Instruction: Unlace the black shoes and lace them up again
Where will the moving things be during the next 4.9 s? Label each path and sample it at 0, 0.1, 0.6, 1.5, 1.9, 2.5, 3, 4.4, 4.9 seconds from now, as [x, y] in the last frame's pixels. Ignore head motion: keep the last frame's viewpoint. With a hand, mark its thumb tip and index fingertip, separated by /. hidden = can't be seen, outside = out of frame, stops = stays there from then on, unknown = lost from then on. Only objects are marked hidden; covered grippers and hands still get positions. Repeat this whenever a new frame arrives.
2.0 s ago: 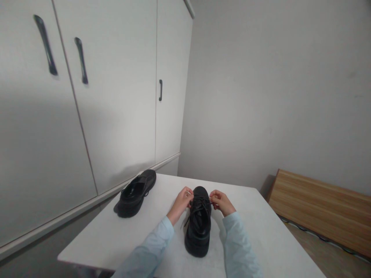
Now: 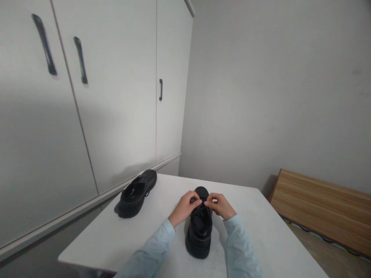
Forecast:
black shoelace: [202, 204] [202, 204] [201, 203] [201, 205] [203, 203] [196, 200] [195, 200] [199, 198] [200, 200]
left hand: [201, 201]/[199, 202] [201, 199]/[198, 202] [195, 197]/[192, 201] [191, 201]/[187, 204] [196, 199]/[195, 196] [199, 205]/[198, 197] [199, 205]/[198, 197] [198, 196]/[197, 196] [200, 199]/[200, 200]
right hand: [203, 203]/[209, 204] [204, 202]/[210, 204] [211, 204]/[212, 206] [212, 207]/[214, 209] [211, 204]/[213, 204] [208, 208]/[198, 197] [203, 203]/[198, 196] [197, 199]/[203, 195] [197, 202]/[203, 198]

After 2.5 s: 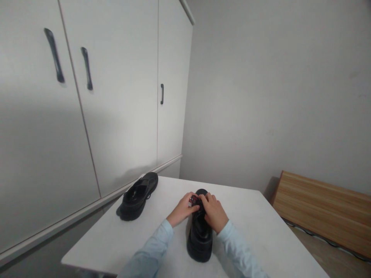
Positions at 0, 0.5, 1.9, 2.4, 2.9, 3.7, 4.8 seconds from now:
black shoelace: [198, 202] [196, 202] [200, 200] [201, 203] [200, 199] [208, 218] [201, 194]
left hand: [201, 207]/[199, 199] [201, 207]/[199, 200] [199, 198]/[198, 199] [202, 202]/[201, 202] [200, 196]/[199, 197] [208, 217]/[214, 222] [203, 192]/[206, 193]
right hand: [209, 210]/[199, 199] [204, 206]/[199, 198] [198, 201]/[204, 198] [198, 204]/[204, 200] [197, 211]/[205, 193] [198, 211]/[201, 197] unknown

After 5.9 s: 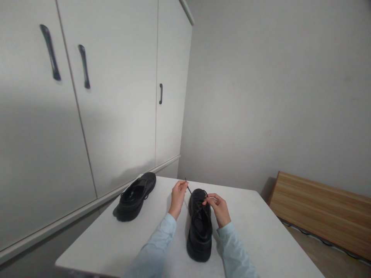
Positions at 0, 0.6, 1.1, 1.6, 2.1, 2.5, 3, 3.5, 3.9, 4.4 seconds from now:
black shoelace: [198, 201] [198, 199] [203, 199] [204, 200] [205, 200] [206, 201] [203, 203] [204, 202] [200, 205] [201, 204]
left hand: [189, 183]/[188, 184] [192, 184]/[193, 183] [201, 198]/[198, 194] [202, 204]/[202, 208] [204, 204]/[204, 205] [204, 204]/[202, 204] [197, 192]/[194, 201] [193, 186]/[193, 193] [191, 184]/[190, 191] [193, 187]/[190, 195]
right hand: [206, 197]/[206, 198] [199, 204]/[198, 205] [204, 199]/[205, 199] [206, 197]/[208, 199] [207, 197]/[208, 197] [210, 195]/[209, 197] [211, 196]/[209, 198] [215, 193]/[213, 197] [217, 194]/[215, 199] [212, 198]/[213, 204]

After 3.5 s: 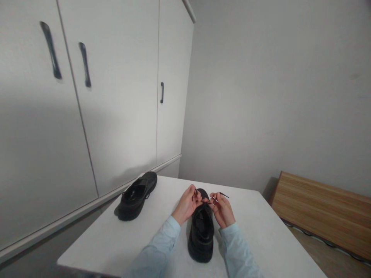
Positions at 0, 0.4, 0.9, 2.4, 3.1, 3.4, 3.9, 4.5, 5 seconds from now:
left hand: [195, 186]/[195, 193] [192, 184]/[191, 191] [194, 187]/[191, 194] [200, 208]/[198, 206] [201, 206]/[198, 205] [199, 209]/[198, 207] [195, 206]/[197, 210] [201, 202]/[203, 200] [203, 204]/[203, 205]
right hand: [217, 194]/[214, 197] [219, 194]/[217, 199] [213, 198]/[215, 204] [209, 209]/[212, 216] [205, 205]/[200, 204] [206, 205]/[201, 202] [206, 205]/[201, 202] [206, 204]/[201, 204] [204, 208]/[199, 203]

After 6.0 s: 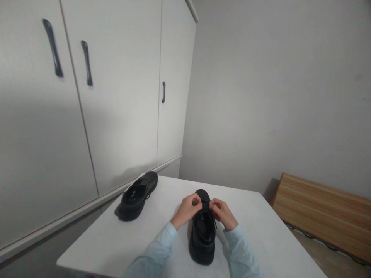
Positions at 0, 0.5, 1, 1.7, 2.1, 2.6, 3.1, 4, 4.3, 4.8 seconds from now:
black leather shoe: [202, 229] [202, 229] [202, 229] [202, 229] [202, 229] [202, 229] [203, 224] [224, 203] [255, 197] [249, 206]
black shoelace: [206, 208] [206, 207] [207, 207] [206, 210] [206, 211] [206, 213] [253, 209] stops
left hand: [200, 206]/[202, 206] [197, 206]/[198, 207] [203, 205]/[200, 208] [199, 207]/[195, 211] [199, 207]/[194, 212] [196, 202]/[193, 209] [195, 204]/[192, 210] [187, 202]/[188, 206] stops
right hand: [211, 208]/[210, 208] [213, 209]/[214, 211] [207, 208]/[213, 214] [210, 211]/[215, 218] [210, 211]/[215, 218] [214, 202]/[215, 207] [196, 247]/[198, 233] [227, 216]/[225, 205] [258, 205]/[256, 195] [257, 216]/[254, 208]

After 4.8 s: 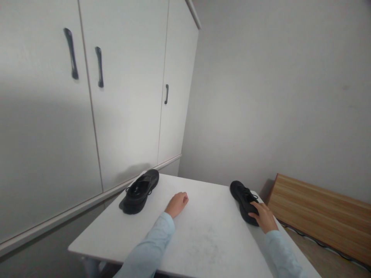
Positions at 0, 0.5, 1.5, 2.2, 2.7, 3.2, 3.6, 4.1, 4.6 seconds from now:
black leather shoe: [245, 202] [238, 199] stops
black leather shoe: [140, 192] [140, 192] [144, 190] [154, 187] [191, 201] [198, 207] [198, 212] stops
gray insole: hidden hidden hidden [136, 193] [136, 193] [136, 193] [136, 193] [143, 190] [148, 188]
left hand: [186, 199]/[188, 202] [185, 198]/[186, 201] [136, 200]/[144, 194] [157, 196]/[161, 193] [198, 215]/[200, 213] [207, 225]/[209, 218] [172, 203]/[173, 195] [142, 206]/[145, 200] [146, 197]/[150, 193]
right hand: [252, 211]/[250, 204] [244, 209]/[240, 200] [206, 204]/[203, 201] [201, 208]/[197, 208] [208, 199]/[206, 198] [207, 205]/[208, 192] [208, 205]/[208, 192] stops

